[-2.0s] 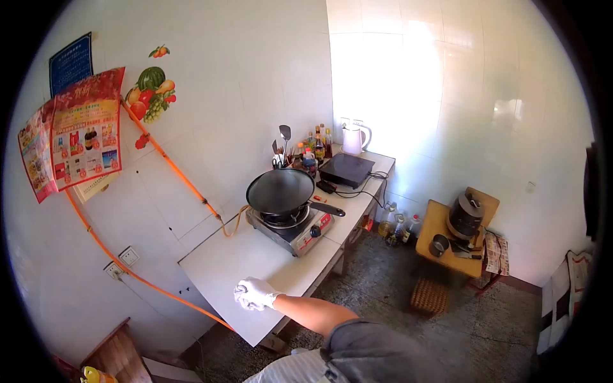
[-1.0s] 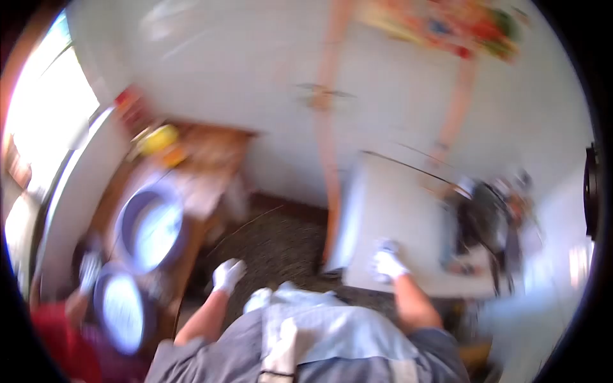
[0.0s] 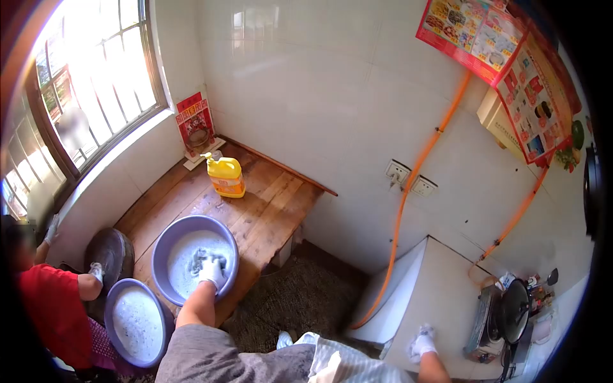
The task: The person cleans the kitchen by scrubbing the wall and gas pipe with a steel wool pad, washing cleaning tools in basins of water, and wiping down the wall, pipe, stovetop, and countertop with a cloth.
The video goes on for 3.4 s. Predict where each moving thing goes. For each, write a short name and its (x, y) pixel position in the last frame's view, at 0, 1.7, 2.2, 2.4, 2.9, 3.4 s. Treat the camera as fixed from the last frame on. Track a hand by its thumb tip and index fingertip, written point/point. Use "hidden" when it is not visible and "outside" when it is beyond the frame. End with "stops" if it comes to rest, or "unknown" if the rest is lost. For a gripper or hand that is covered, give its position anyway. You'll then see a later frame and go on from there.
steel wool pad: (207, 259) (186, 240) (190, 246) hidden hidden hidden
left hand: (226, 273)/(224, 259) (183, 231)/(188, 232) (197, 252)/(197, 244) (195, 259)/(193, 258) (185, 252)/(186, 245) (267, 211)/(269, 204)
right hand: (411, 352)/(415, 334) (413, 349)/(423, 327) (418, 343)/(422, 331) (419, 344)/(420, 330) (423, 333)/(422, 330) (420, 335)/(423, 324)

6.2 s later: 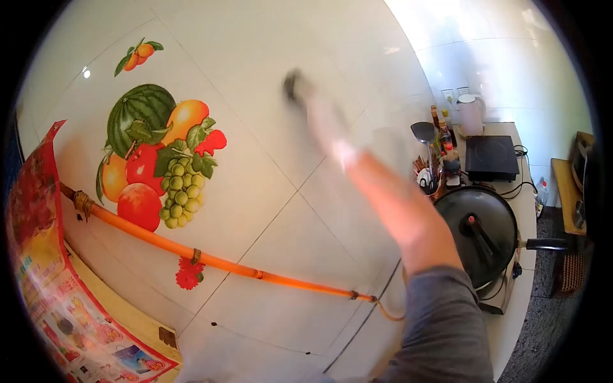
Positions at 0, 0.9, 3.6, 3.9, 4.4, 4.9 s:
steel wool pad: (293, 85) (274, 252) (344, 101) (336, 247) (323, 210) (306, 177)
right hand: (313, 99)/(303, 99) (283, 236)/(263, 216) (351, 137)/(349, 117) (346, 253)/(335, 235) (330, 224)/(323, 203) (308, 203)/(303, 181)

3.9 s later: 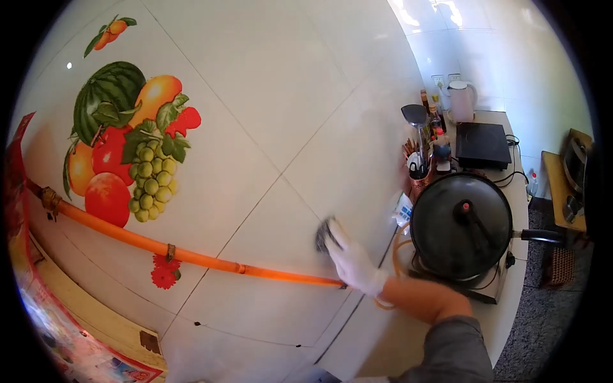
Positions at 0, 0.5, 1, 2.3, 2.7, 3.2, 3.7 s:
steel wool pad: (325, 236) (310, 196) (291, 160) (367, 259) (320, 171) (311, 150) (363, 190)
left hand: (199, 382)/outside (205, 381)/outside outside outside (213, 382)/outside stops
right hand: (335, 242)/(324, 223) (318, 210)/(310, 188) (293, 188)/(288, 164) (360, 259)/(363, 251) (328, 195)/(336, 173) (328, 176)/(331, 155) (370, 198)/(360, 194)

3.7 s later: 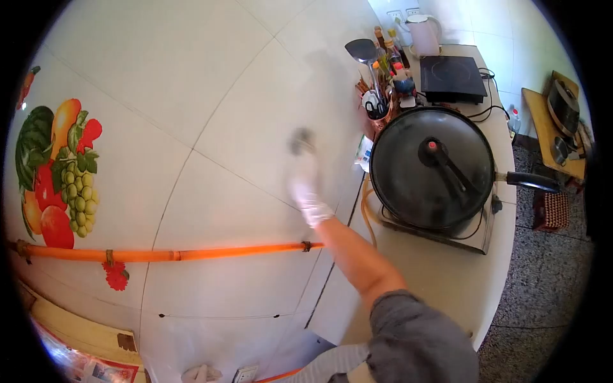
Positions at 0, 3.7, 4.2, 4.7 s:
steel wool pad: (302, 142) hidden hidden (341, 167)

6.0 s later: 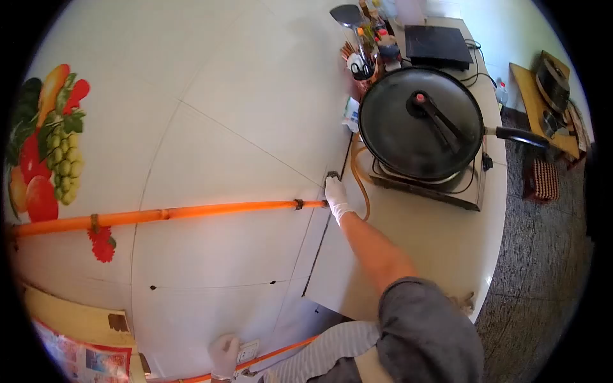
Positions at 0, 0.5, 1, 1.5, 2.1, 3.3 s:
steel wool pad: (332, 177) (254, 112) (118, 167) (294, 142) (246, 370) outside
left hand: (234, 340)/(237, 341) (233, 339)/(238, 340) (231, 340)/(237, 342) (233, 338)/(239, 337) outside/(246, 373) outside
right hand: (321, 179)/(319, 179) (254, 138)/(254, 118) (149, 163)/(139, 145) (292, 150)/(292, 131) (255, 367)/(240, 359) outside

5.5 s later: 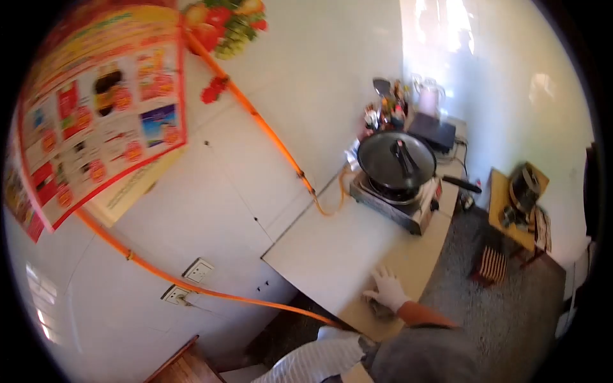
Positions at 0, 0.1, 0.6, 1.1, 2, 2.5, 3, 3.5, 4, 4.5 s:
white floral cloth: (380, 307) (379, 302) (359, 265) (252, 287) (268, 284) (325, 255) (285, 163) (243, 140) (293, 199) (310, 103)
left hand: (210, 375)/(202, 373) (212, 361)/(205, 358) (246, 302)/(245, 296) (244, 285)/(248, 277) (218, 237)/(225, 237) (237, 247)/(239, 239) (194, 257)/(197, 251) (193, 256)/(199, 252) (188, 253)/(195, 250) (148, 245)/(150, 240)
right hand: (368, 292)/(377, 274) (373, 300)/(379, 285) (348, 264)/(343, 251) (270, 275)/(265, 251) (360, 224)/(322, 225) (333, 245)/(335, 241) (278, 168)/(278, 162) (240, 147)/(243, 132) (283, 193)/(280, 192) (280, 119)/(281, 111)

